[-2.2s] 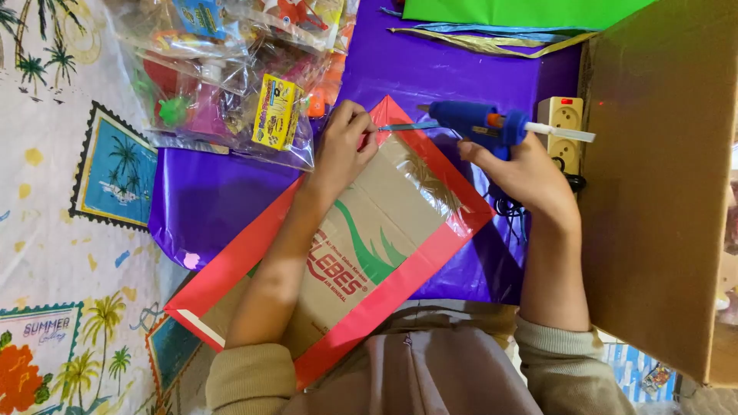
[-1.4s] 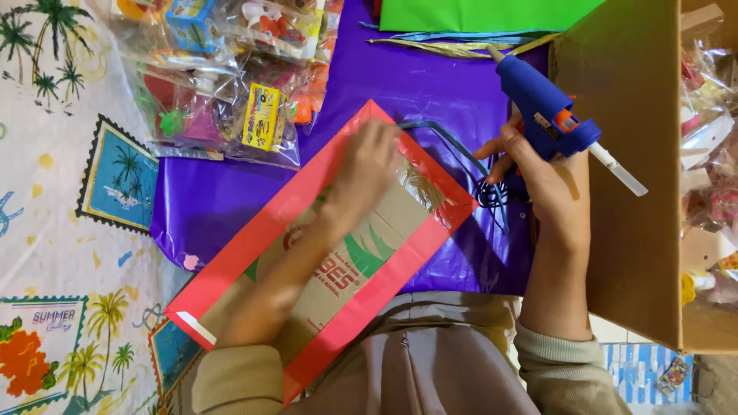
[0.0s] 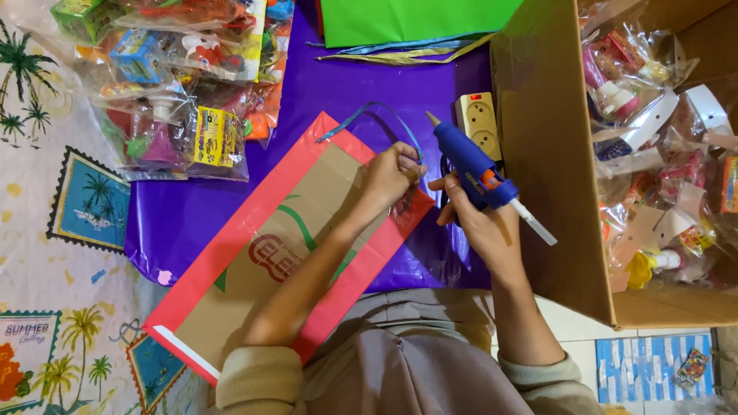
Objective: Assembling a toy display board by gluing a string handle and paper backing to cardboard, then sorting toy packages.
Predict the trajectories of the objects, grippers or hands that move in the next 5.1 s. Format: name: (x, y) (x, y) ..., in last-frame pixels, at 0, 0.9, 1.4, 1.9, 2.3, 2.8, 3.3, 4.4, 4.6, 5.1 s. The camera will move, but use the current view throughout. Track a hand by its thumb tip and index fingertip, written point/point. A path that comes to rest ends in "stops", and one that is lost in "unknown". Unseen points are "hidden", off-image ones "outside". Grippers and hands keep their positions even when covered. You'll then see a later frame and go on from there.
blue hot glue gun: (473, 166) (453, 170) (451, 176) (448, 189) (462, 186) (471, 208) (489, 228) (472, 243) (463, 254) (468, 211)
blue string handle: (389, 108) (387, 102) (380, 98) (379, 93) (381, 96) (365, 88) (363, 84) (391, 118) (390, 118) (394, 125)
left hand: (424, 175)/(418, 162) (411, 189)/(416, 176) (414, 175)/(421, 158) (409, 170)/(414, 152) (411, 173)/(416, 154) (394, 163)/(400, 146) (393, 162)/(400, 148) (416, 195)/(422, 174) (417, 197)/(419, 171) (332, 154)/(336, 142)
right hand: (447, 177)/(431, 186) (417, 176)/(426, 184) (405, 195)/(422, 187) (421, 206)/(427, 205) (426, 203)/(429, 207) (433, 222)/(431, 226) (447, 237)/(454, 223) (450, 251)/(446, 248) (445, 258)/(436, 255) (441, 225)/(438, 222)

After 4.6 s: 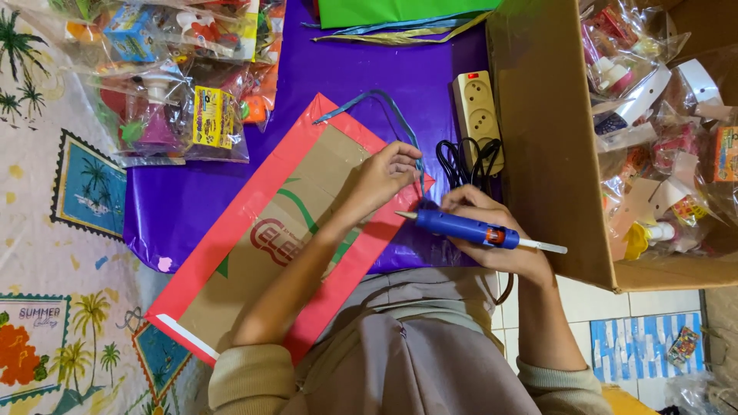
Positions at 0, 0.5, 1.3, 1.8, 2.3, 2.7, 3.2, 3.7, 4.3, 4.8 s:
blue hot glue gun: (466, 229) (469, 186) (356, 123) (359, 117) (353, 117) (362, 117) (359, 119) (361, 125) (358, 136) (360, 139)
blue string handle: (387, 98) (392, 104) (385, 98) (374, 87) (379, 89) stops
left hand: (417, 177)/(418, 151) (330, 136)/(334, 123) (307, 140)/(311, 129) (305, 136)/(308, 119) (309, 141)/(316, 125) (307, 140)/(316, 127) (304, 139)/(311, 123) stops
right hand: (448, 234)/(440, 231) (443, 202)/(440, 199) (341, 139)/(345, 129) (346, 136)/(348, 131) (341, 132)/(338, 128) (351, 137)/(351, 133) (348, 139)/(348, 136) (354, 147)/(361, 148) (354, 154)/(372, 156) (356, 157)/(372, 160)

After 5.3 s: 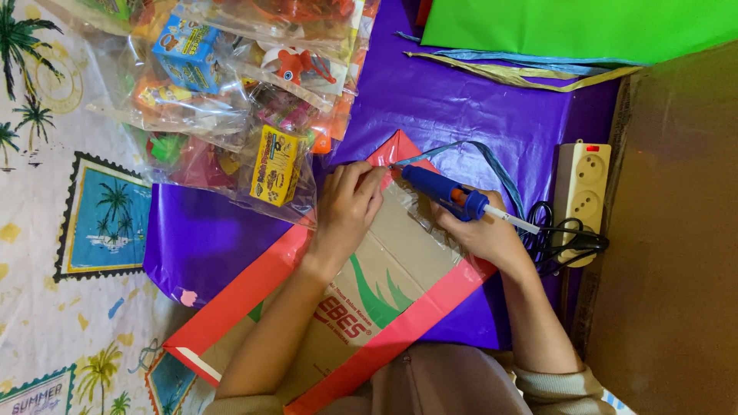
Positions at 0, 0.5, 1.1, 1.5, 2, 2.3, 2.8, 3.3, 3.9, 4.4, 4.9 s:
blue hot glue gun: (444, 193) (443, 192) (442, 191) (442, 191) (443, 193) (444, 194) (445, 195) (444, 194) (438, 199) (422, 184) (507, 205)
right hand: (433, 212)/(451, 224) (433, 211)/(449, 221) (433, 212)/(450, 222) (433, 211)/(451, 222) (432, 213)/(453, 226) (433, 213)/(455, 225) (436, 212)/(454, 226) (437, 214)/(455, 226) (429, 218)/(449, 225) (429, 213)/(450, 203) (491, 236)/(512, 227)

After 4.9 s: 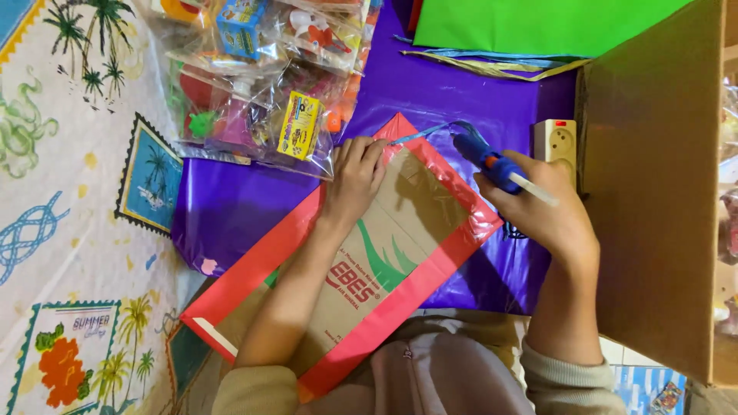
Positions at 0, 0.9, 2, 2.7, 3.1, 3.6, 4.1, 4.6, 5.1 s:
blue hot glue gun: (489, 163) (489, 201) (543, 204) (546, 223) (556, 225) (560, 232) (563, 235) (561, 236) (569, 231)
blue string handle: (464, 124) (467, 139) stops
left hand: (378, 154)/(386, 143) (407, 179)/(415, 171) (373, 238)/(380, 251) (173, 384)/(170, 392) (288, 295)/(280, 288) (492, 238)/(487, 232) (495, 223)/(494, 222) (493, 223)/(492, 221) (487, 198)/(487, 191)
right hand: (479, 189)/(495, 182) (464, 207)/(473, 215) (512, 202)/(503, 218) (522, 228)/(530, 207) (533, 231)/(538, 213) (535, 230)/(539, 237) (540, 232)/(542, 243) (539, 235)/(540, 244) (548, 230)/(543, 239)

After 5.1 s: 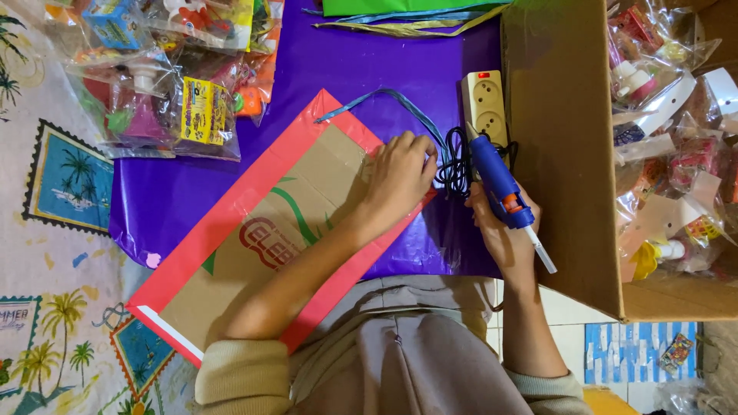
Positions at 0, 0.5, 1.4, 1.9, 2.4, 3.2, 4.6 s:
blue hot glue gun: (499, 181) (488, 179) (485, 170) (484, 174) (466, 176) (458, 175) (469, 225)
blue string handle: (409, 105) (402, 101) (396, 110) (399, 105) (396, 102) (393, 99) (405, 105)
left hand: (431, 164)/(429, 156) (449, 157)/(431, 165) (431, 165)/(437, 148) (428, 167)/(435, 143) (428, 167)/(431, 160) (415, 177)/(412, 169) (412, 203)/(413, 193)
right hand: (478, 183)/(476, 194) (462, 184)/(465, 193) (457, 170)/(444, 190) (453, 180)/(448, 184) (434, 179)/(427, 195) (422, 182)/(426, 190) (449, 224)/(444, 230)

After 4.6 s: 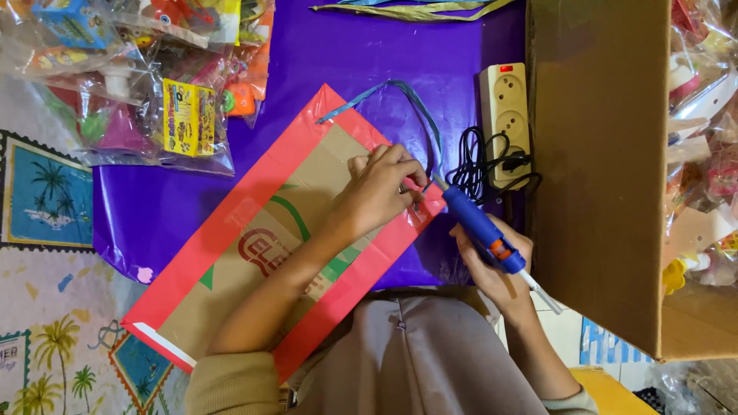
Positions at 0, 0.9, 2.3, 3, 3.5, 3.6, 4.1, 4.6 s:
blue hot glue gun: (481, 229) (472, 245) (472, 242) (472, 237) stops
left hand: (416, 200)/(417, 189) (422, 199)/(419, 191) (426, 188)/(432, 186) (416, 182)/(421, 187) stops
right hand: (459, 228)/(453, 235) (461, 255)/(474, 270) (458, 250)/(472, 268) (457, 246)/(470, 263) stops

